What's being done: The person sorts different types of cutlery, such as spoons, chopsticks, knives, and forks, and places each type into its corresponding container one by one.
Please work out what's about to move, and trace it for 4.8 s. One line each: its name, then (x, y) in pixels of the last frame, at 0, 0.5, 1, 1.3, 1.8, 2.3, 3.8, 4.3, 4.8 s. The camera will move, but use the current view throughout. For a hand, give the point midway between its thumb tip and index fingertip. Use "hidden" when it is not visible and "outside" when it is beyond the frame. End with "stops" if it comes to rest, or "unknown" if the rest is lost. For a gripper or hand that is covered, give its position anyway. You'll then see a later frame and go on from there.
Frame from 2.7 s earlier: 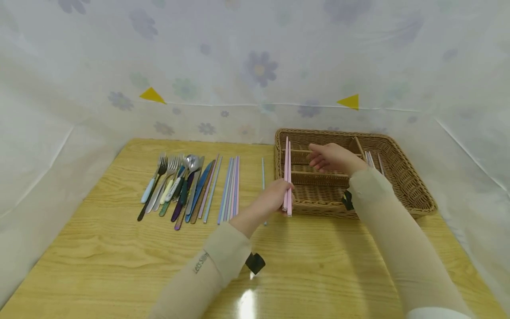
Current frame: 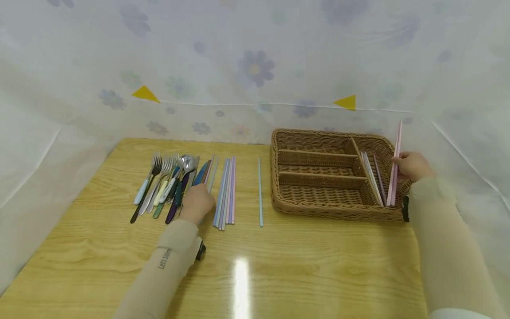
pair of pink chopsticks: (395, 165) (383, 172) (372, 179) hidden hidden hidden hidden hidden hidden
pair of light blue chopsticks: (260, 191) (260, 191) (260, 191) (260, 191) (259, 192) (258, 190) (244, 180) (257, 179) (286, 180)
left hand: (210, 200) (209, 198) (212, 201) (225, 196) (260, 202) (262, 203) (253, 184) (265, 179) (296, 182)

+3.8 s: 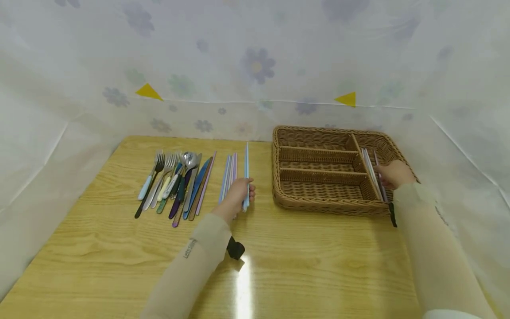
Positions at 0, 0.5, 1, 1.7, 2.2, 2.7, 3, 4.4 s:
pair of light blue chopsticks: (246, 176) (258, 175) (288, 176) (291, 179) (310, 165) (373, 154) (403, 155) (374, 175)
left hand: (254, 180) (267, 176) (297, 178) (299, 180) (292, 193) (226, 191) (224, 196) (230, 196)
right hand: (378, 174) (367, 157) (313, 149) (289, 160) (307, 148) (371, 138) (403, 140) unknown

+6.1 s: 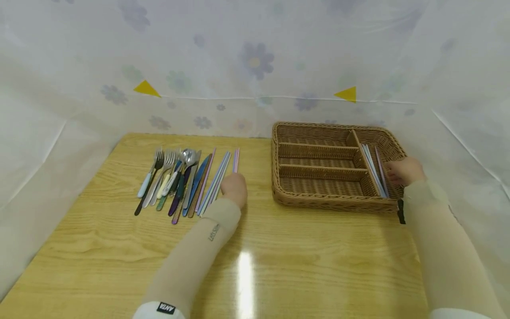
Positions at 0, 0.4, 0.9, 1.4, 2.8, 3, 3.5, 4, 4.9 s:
pair of pink chopsticks: (236, 170) (238, 171) (238, 171) (239, 172) (229, 168) (232, 165) (263, 168) (295, 175) (305, 174)
left hand: (241, 188) (242, 188) (245, 186) (241, 186) (235, 174) (241, 167) (273, 173) (306, 181) (315, 184)
right hand: (390, 165) (392, 166) (389, 167) (389, 167) (388, 166) (378, 157) (330, 143) (305, 149) (303, 153)

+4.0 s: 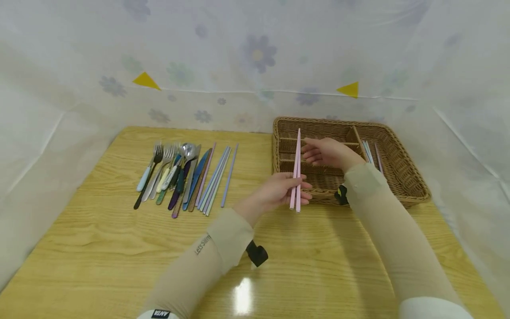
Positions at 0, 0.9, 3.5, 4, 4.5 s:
pair of pink chopsticks: (296, 171) (306, 170) hidden (378, 170) (378, 170)
pair of lilac chopsticks: (206, 175) (206, 175) (206, 175) (209, 163) (208, 160)
left hand: (307, 177) (316, 180) (238, 175) (206, 177) (210, 175)

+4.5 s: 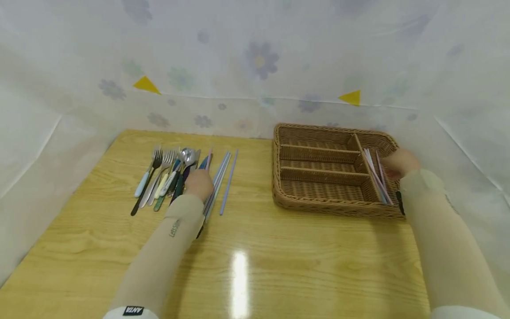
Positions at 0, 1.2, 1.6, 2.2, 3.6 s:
pair of lilac chopsticks: (208, 167) (223, 176) (216, 178) (223, 167) (287, 173)
left hand: (209, 181) (217, 188) (218, 187) (229, 167) (296, 179)
right hand: (387, 164) (392, 170) (392, 172) (389, 171) (350, 154)

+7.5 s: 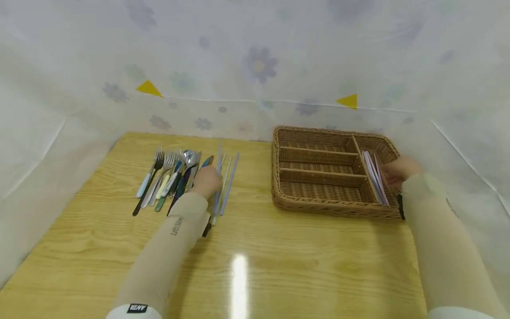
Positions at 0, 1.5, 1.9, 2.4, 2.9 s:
pair of periwinkle blue chopsticks: (219, 173) (244, 173) (261, 176) (285, 178) (294, 169)
left hand: (221, 182) (249, 169) (267, 171) (291, 178) (296, 187)
right hand: (386, 171) (367, 165) (332, 154) (292, 158) (298, 149)

